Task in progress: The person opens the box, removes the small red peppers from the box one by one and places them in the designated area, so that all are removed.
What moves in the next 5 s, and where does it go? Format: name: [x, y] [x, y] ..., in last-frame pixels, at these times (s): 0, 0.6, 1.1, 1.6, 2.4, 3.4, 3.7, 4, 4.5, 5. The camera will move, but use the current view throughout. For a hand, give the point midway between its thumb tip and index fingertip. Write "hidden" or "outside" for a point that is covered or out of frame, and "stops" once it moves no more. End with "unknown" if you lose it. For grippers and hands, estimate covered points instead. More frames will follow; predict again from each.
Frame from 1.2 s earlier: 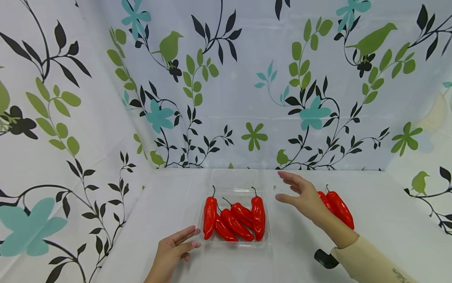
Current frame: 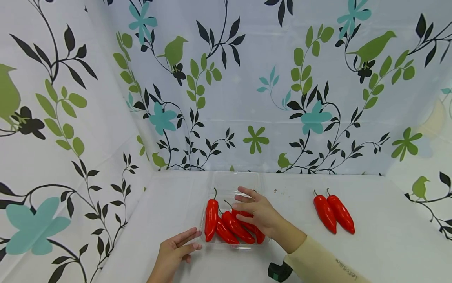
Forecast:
small red pepper: [211, 219] [211, 219] [211, 219] [210, 219] [207, 222] [214, 218] [218, 214] [221, 212] [230, 210] [242, 206]
right hand: [232, 195] [220, 204] [215, 205] [210, 207] [203, 212] [209, 207] [214, 203] [218, 201] [226, 197] [238, 193]

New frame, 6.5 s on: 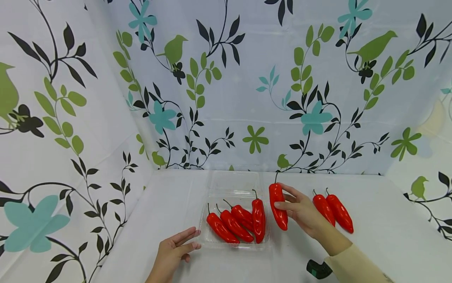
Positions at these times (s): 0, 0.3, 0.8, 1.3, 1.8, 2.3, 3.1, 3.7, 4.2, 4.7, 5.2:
small red pepper: [278, 206] [286, 206] [297, 205] [310, 207] [309, 211] [308, 212] [307, 212] [307, 213] [311, 211] stops

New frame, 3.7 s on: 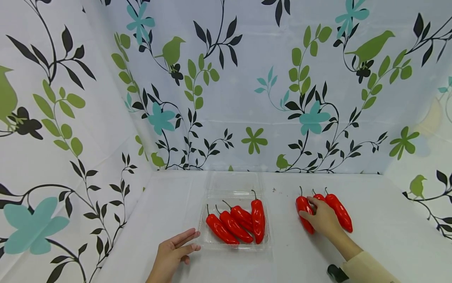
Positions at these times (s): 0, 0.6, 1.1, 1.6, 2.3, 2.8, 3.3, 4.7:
right hand: [300, 205] [291, 197] [265, 202] [243, 208] [222, 198] [221, 196] [212, 211] [208, 225]

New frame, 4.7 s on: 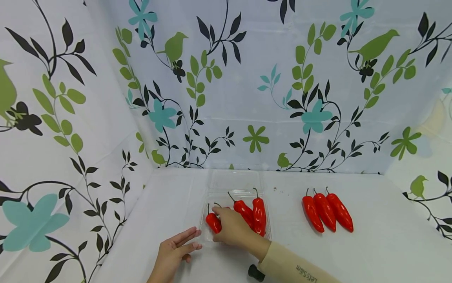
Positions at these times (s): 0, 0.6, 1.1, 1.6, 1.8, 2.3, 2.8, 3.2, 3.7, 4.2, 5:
small red pepper: [215, 225] [216, 224] [219, 225] [221, 224] [221, 223] [221, 220] [222, 218] [227, 215] [242, 212] [265, 216] [297, 229]
right hand: [209, 224] [211, 222] [212, 219] [213, 217] [213, 217] [214, 213] [216, 207] [222, 203] [238, 199] [261, 203] [292, 214]

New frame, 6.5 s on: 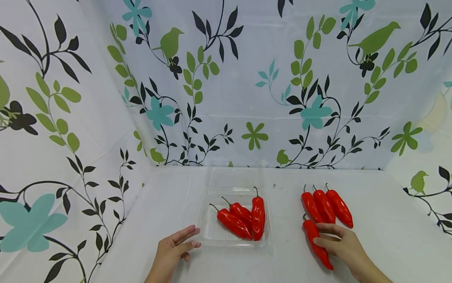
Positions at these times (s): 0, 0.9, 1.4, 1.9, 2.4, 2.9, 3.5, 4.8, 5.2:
small red pepper: [234, 223] [234, 223] [234, 223] [234, 223] [234, 223] [234, 223] [232, 225] [222, 226] [224, 224]
right hand: [310, 230] [316, 227] [308, 215] [281, 211] [247, 208] [231, 201] [224, 209] [215, 225] [217, 222]

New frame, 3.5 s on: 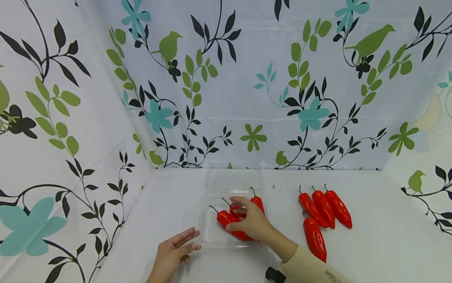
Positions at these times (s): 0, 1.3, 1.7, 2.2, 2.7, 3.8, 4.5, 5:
small red pepper: [232, 225] [222, 226] [223, 224] [227, 215] [234, 209] [265, 209] [300, 213] [329, 226]
right hand: [224, 211] [215, 227] [217, 224] [220, 213] [226, 202] [260, 199] [294, 204] [322, 215]

